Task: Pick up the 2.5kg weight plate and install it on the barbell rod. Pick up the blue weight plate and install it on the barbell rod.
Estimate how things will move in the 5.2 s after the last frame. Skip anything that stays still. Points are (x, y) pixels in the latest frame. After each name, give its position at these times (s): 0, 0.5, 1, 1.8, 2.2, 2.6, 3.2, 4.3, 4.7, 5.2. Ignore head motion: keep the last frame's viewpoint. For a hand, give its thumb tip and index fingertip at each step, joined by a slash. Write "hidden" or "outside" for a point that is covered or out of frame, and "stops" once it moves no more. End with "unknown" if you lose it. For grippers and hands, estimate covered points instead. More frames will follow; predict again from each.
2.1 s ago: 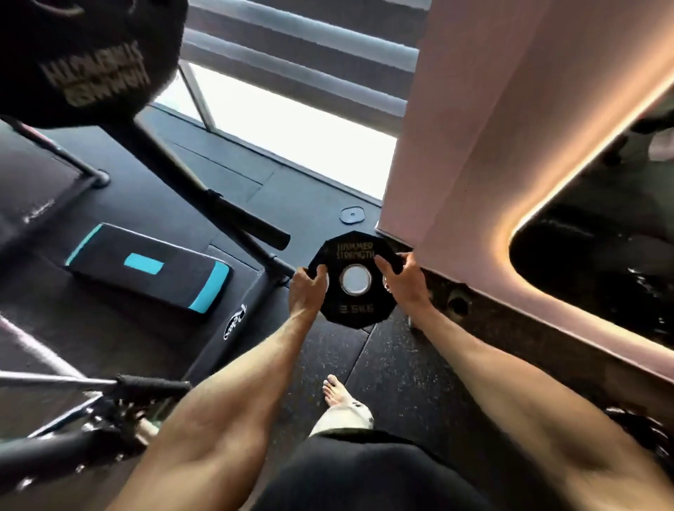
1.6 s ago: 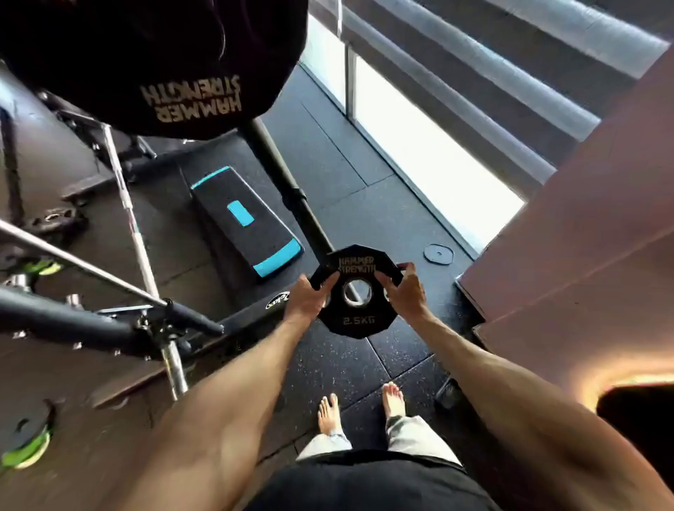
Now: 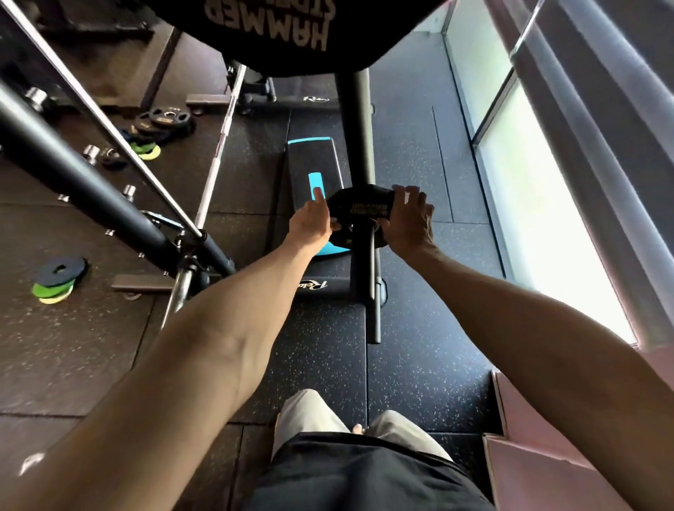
blue weight plate: (60, 271) (60, 271) (60, 271) (60, 271) (60, 271) (60, 271) (60, 270) outside outside outside
left hand: (333, 223)/(314, 191) (179, 321)/(169, 323) outside outside outside outside (35, 269)/(27, 268) outside outside unknown
right hand: (383, 222)/(396, 193) (218, 299)/(214, 282) (44, 429)/(57, 410) outside outside outside (67, 265)/(83, 262) outside outside outside

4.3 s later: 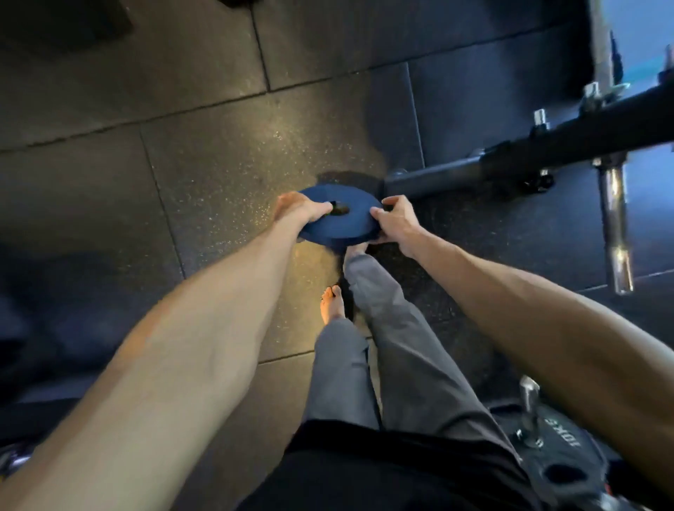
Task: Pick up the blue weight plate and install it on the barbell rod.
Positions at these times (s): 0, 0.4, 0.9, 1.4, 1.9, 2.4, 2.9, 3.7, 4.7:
blue weight plate: (339, 212) (440, 287) (652, 392) outside outside outside outside outside outside
left hand: (334, 207)/(308, 210) (406, 321)/(405, 328) unknown
right hand: (369, 209)/(378, 208) (516, 305)/(521, 286) outside outside outside outside outside outside outside

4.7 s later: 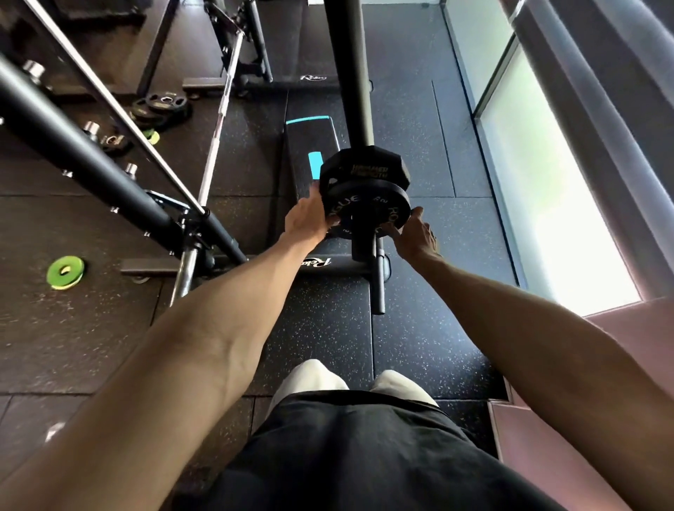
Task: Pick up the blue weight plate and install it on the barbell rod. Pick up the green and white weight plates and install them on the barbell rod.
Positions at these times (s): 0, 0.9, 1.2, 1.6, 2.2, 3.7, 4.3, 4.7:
green weight plate: (65, 271) (65, 271) (65, 271) (65, 271) (65, 271) (69, 273) (57, 268) (53, 260)
left hand: (337, 214)/(318, 198) (85, 434)/(81, 445) outside outside outside (61, 273)/(45, 283) (54, 272)/(43, 281) (37, 266)/(43, 270)
right hand: (384, 226)/(409, 220) (127, 376)/(148, 362) outside/(22, 358) outside outside (79, 273)/(86, 283) (46, 280)/(54, 270) (48, 269)/(57, 261)

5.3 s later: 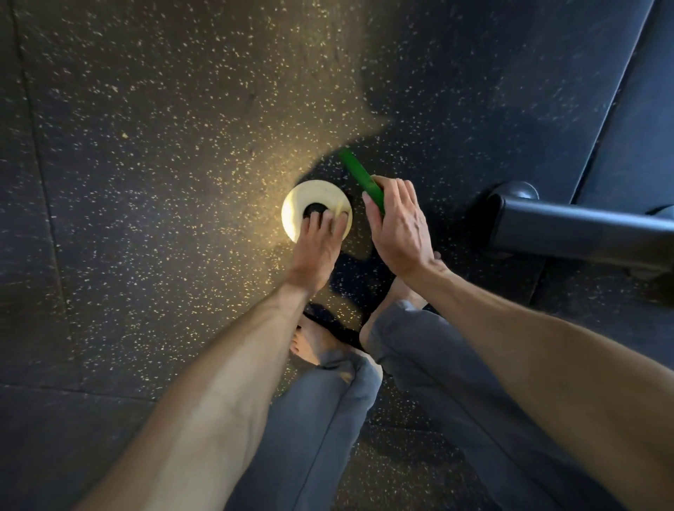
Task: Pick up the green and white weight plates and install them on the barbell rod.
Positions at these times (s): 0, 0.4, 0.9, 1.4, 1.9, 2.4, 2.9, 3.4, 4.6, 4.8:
green weight plate: (363, 179) (408, 209) hidden hidden hidden hidden hidden hidden hidden hidden
white weight plate: (316, 212) (336, 181) (411, 375) hidden hidden hidden hidden hidden hidden hidden
left hand: (328, 250)/(337, 217) (336, 194)/(336, 166) outside/(563, 422) unknown
right hand: (369, 195)/(376, 182) (416, 213)/(421, 227) unknown

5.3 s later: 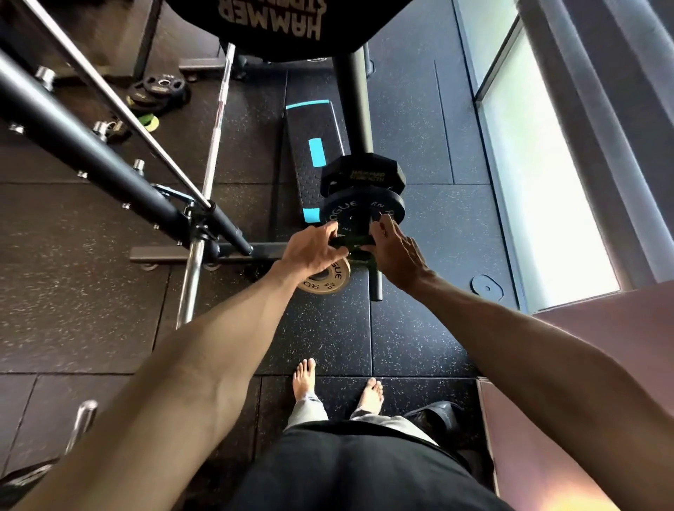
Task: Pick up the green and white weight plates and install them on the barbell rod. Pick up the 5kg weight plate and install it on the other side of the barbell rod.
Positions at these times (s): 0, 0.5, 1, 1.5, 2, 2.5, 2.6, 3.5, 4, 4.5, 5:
green weight plate: (356, 245) (350, 216) (362, 223) (362, 223) (362, 223) (362, 223) (362, 223) hidden hidden hidden hidden
white weight plate: (321, 270) (319, 254) (353, 262) (364, 262) (362, 250) (363, 238) (361, 237) hidden hidden hidden hidden
left hand: (347, 246)/(333, 228) (339, 217)/(323, 220) (349, 217)/(350, 239) (349, 260)/(348, 253) (348, 245)/(344, 234) (339, 243)/(336, 225) (325, 253)/(320, 241) (23, 411)/(27, 416) unknown
right hand: (364, 245)/(374, 233) (361, 223)/(372, 207) (373, 255)/(379, 248) (385, 260)/(391, 253) (382, 250)/(389, 234) (386, 255)/(402, 243) (383, 277)/(393, 266) (30, 370)/(50, 358) unknown

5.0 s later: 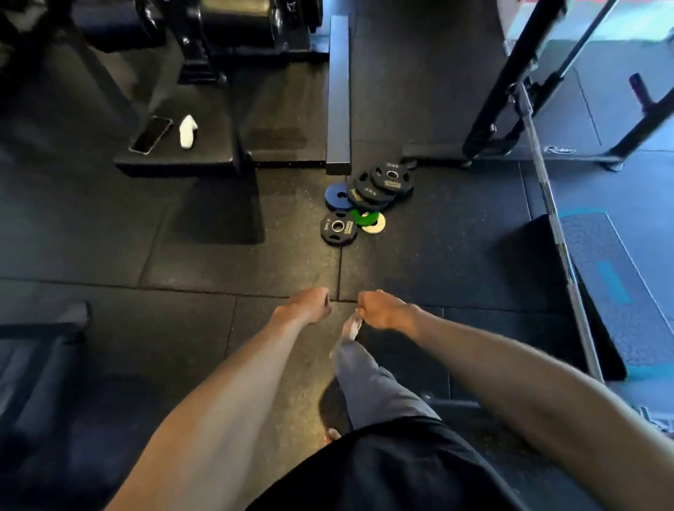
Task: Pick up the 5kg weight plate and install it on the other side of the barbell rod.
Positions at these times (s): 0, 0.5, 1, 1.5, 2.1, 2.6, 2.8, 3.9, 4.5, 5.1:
black 5kg weight plate: (392, 176) (392, 176) (392, 176) (392, 176) (392, 176) (391, 160) (399, 122) outside outside outside
left hand: (327, 305)/(324, 308) (330, 175)/(328, 177) (354, 112)/(351, 115) (373, 141)/(367, 145) (376, 170)/(370, 167) (373, 153)/(369, 149) (379, 117)/(373, 114) outside outside outside
right hand: (363, 312)/(365, 313) (357, 171)/(362, 177) (371, 114)/(372, 123) (401, 148)/(403, 156) (406, 176)/(413, 179) (410, 162)/(414, 164) (419, 120)/(426, 124) outside outside outside

